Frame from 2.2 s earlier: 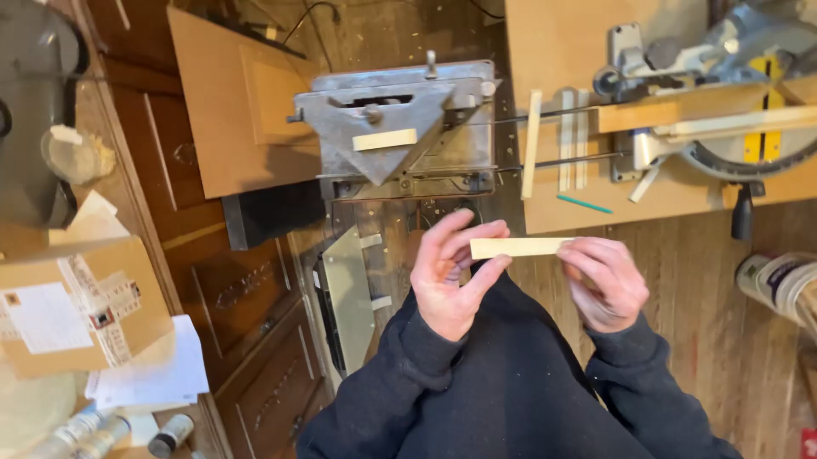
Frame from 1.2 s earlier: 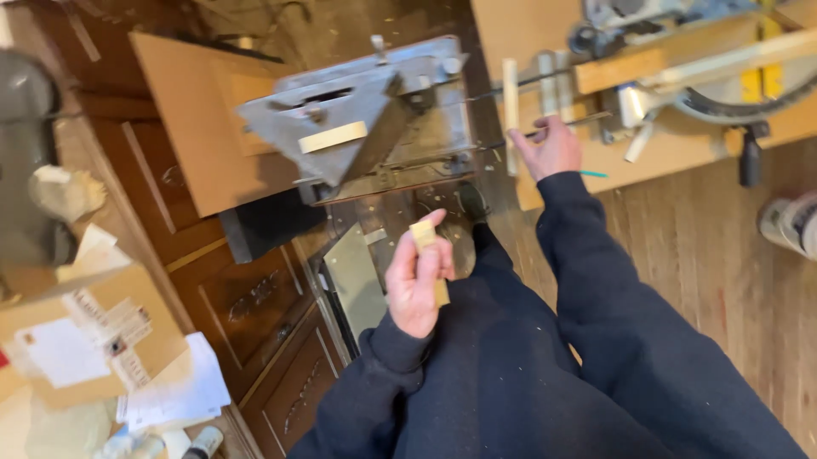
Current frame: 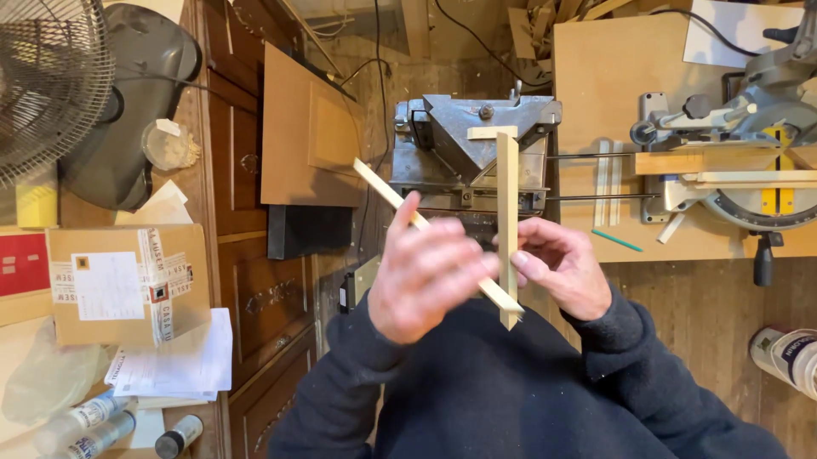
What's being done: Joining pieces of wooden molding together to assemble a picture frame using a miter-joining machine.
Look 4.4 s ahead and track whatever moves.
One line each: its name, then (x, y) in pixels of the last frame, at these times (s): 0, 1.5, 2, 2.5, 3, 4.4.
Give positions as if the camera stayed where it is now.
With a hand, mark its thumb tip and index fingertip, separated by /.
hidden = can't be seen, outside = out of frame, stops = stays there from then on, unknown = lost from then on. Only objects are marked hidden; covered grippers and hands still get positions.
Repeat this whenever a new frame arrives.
short mitered wooden molding strip: (438, 237) (511, 102) (510, 110) (554, 133) (649, 278) (581, 172)
mitered wooden molding strip: (508, 227) (525, 92) (521, 100) (591, 126) (753, 316) (633, 244)
small wooden offcut block: (486, 133) (486, 133) (486, 133) (486, 133) (486, 133) (536, 136)
left hand: (476, 273)/(495, 259) (501, 137)/(507, 94) (501, 142)/(509, 105) (545, 149)/(567, 100) (641, 255)/(631, 242) (516, 144)/(529, 115)
right hand: (516, 257)/(502, 242) (497, 149)/(498, 108) (493, 153)/(491, 120) (535, 188)/(543, 151) (652, 333)/(657, 318) (593, 261)/(591, 255)

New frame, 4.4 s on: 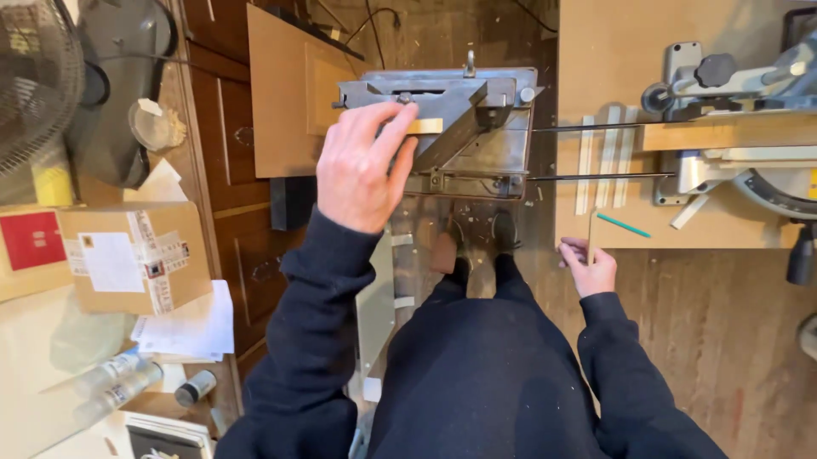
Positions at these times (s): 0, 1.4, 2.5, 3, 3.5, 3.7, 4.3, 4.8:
mitered wooden molding strip: (591, 238) (609, 259) (734, 146) (637, 149) (630, 171) (521, 302) (404, 458) (365, 398)
small wooden offcut block: (423, 126) (68, 353) hidden hidden hidden hidden hidden hidden
long wooden molding strip: (766, 154) (766, 154) (766, 154) (711, 147) (694, 159) (559, 230) (401, 277) (256, 327)
left hand: (403, 135)/(406, 102) (126, 322)/(108, 331) (410, 306)/(423, 296) (399, 300)/(406, 289) (398, 297)/(405, 285) (410, 241)/(442, 238) (327, 342)/(363, 304) (170, 337)/(196, 330)
right hand: (565, 247)/(565, 241) (585, 277)/(590, 274) (703, 174)/(722, 163) (650, 173)/(659, 144) (674, 184)/(657, 155) (548, 270)/(526, 247) (400, 407)/(383, 392) (313, 372)/(316, 353)

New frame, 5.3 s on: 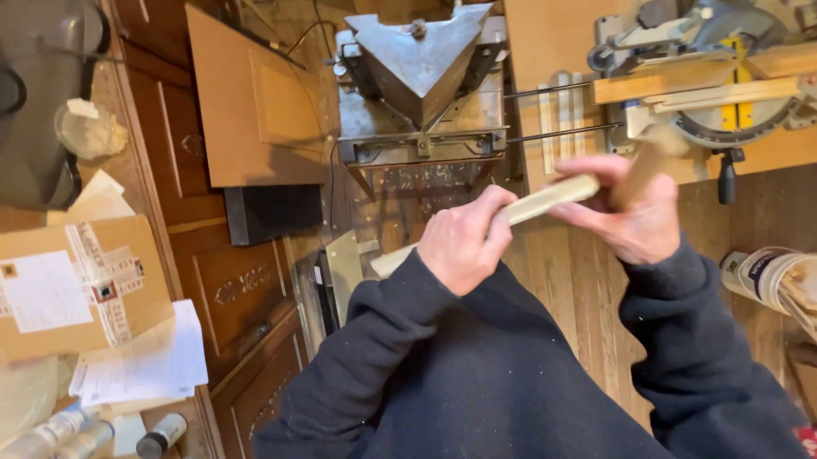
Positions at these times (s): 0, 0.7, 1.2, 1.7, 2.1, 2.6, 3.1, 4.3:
mitered wooden molding strip: (642, 170) (613, 121) (568, 101) (542, 103) (530, 101) (495, 124) (498, 114) (613, 106)
long wooden molding strip: (485, 226) (519, 148) (499, 106) (500, 110) (481, 110) (469, 107) (469, 103) (520, 103)
left hand: (506, 217)/(510, 209) (537, 155)/(532, 133) (493, 133)/(491, 100) (478, 132)/(468, 116) (475, 140)/(468, 120) (469, 139)/(458, 115) (472, 134)/(463, 114) (527, 121)/(522, 101)
right hand: (557, 209)/(560, 163) (583, 147)/(582, 128) (561, 110)/(555, 101) (537, 119)/(527, 112) (531, 113)/(520, 103) (498, 123)/(486, 111) (505, 119)/(493, 102) (572, 119)/(571, 111)

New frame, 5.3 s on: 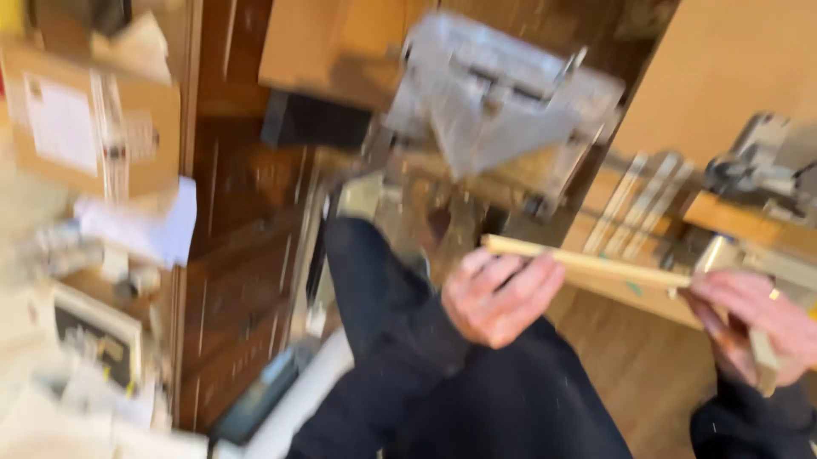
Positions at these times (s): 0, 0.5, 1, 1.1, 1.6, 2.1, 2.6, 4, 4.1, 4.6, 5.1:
mitered wooden molding strip: (763, 357) (650, 230) (626, 210) (625, 204) (628, 202) (621, 208) (630, 204) (642, 447) (626, 452) (477, 365) (476, 297)
long wooden molding strip: (587, 263) (558, 197) (546, 190) (544, 184) (548, 182) (545, 191) (550, 188) (462, 354) (450, 347) (300, 263) (315, 179)
left hand: (537, 277)/(560, 265) (529, 206)/(544, 175) (522, 191)/(524, 166) (517, 199)/(521, 171) (520, 190)/(523, 166) (525, 189)/(522, 162) (528, 192)/(525, 164) (343, 361)/(260, 354) (329, 351)/(245, 324) (300, 277)/(322, 261) (309, 192)/(339, 191)
right hand: (686, 295)/(697, 283) (630, 241)/(626, 225) (610, 225)/(605, 209) (610, 218)/(605, 202) (612, 217)/(607, 202) (608, 225)/(601, 209) (613, 222)/(608, 208) (585, 362)/(594, 359) (574, 355)/(585, 354) (418, 327)/(439, 299) (417, 259)/(453, 249)

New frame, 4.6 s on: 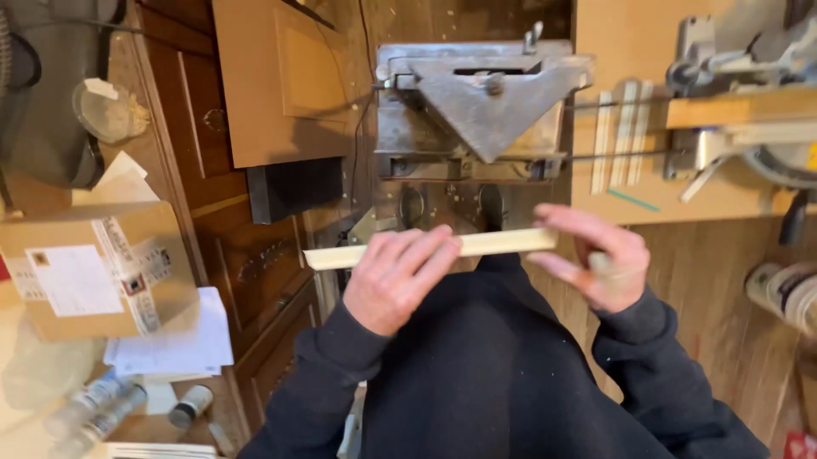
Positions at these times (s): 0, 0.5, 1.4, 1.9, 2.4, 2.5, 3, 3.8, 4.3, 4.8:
mitered wooden molding strip: (603, 265) (564, 224) hidden hidden hidden hidden hidden hidden (617, 154) hidden
long wooden molding strip: (431, 249) (389, 198) (403, 139) (406, 141) (409, 147) stops
left hand: (435, 262)/(450, 237) (391, 209)/(419, 193) (430, 155)/(435, 130) (425, 154)/(444, 131) (426, 166)/(447, 139) (442, 169)/(449, 139) (451, 164)/(456, 144) (453, 162)/(456, 143) (448, 167)/(455, 146) (447, 166)/(451, 147)
right hand: (534, 268)/(545, 230) (498, 223)/(523, 200) (579, 155)/(579, 159) (596, 211)/(594, 214) (604, 215)/(602, 217) (611, 190)/(609, 191) (618, 163)/(615, 164) (624, 162)/(617, 169) (609, 144)/(602, 151) (618, 149)/(610, 154)

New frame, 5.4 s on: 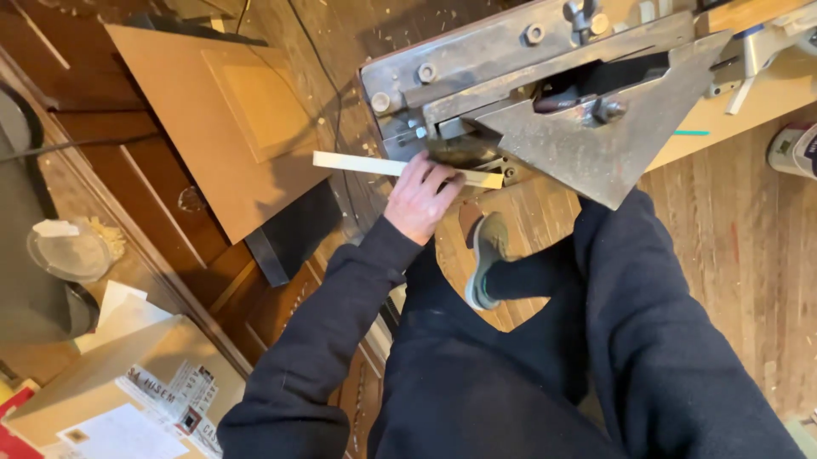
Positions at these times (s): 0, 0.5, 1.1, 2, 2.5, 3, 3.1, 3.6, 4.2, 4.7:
mitered wooden molding strip: hidden (726, 192) outside outside hidden hidden hidden hidden hidden hidden
long wooden molding strip: (408, 170) (472, 290) (754, 369) (633, 313) (400, 167) (391, 162) stops
left hand: (447, 195)/(461, 176) (510, 299)/(524, 283) (789, 378)/outside (628, 324)/(632, 285) (441, 162)/(459, 136) (446, 160)/(452, 140) (447, 154)/(453, 137) (444, 164)/(456, 139) (446, 166)/(456, 143) (450, 161)/(457, 133)
right hand: (633, 91)/(622, 95) (636, 196)/(634, 181) (813, 356)/outside (770, 129)/(736, 135) (625, 49)/(616, 55) (637, 79)/(631, 82) (629, 100)/(625, 101) (640, 77)/(639, 76) (640, 75)/(643, 72) (656, 74)/(634, 61)

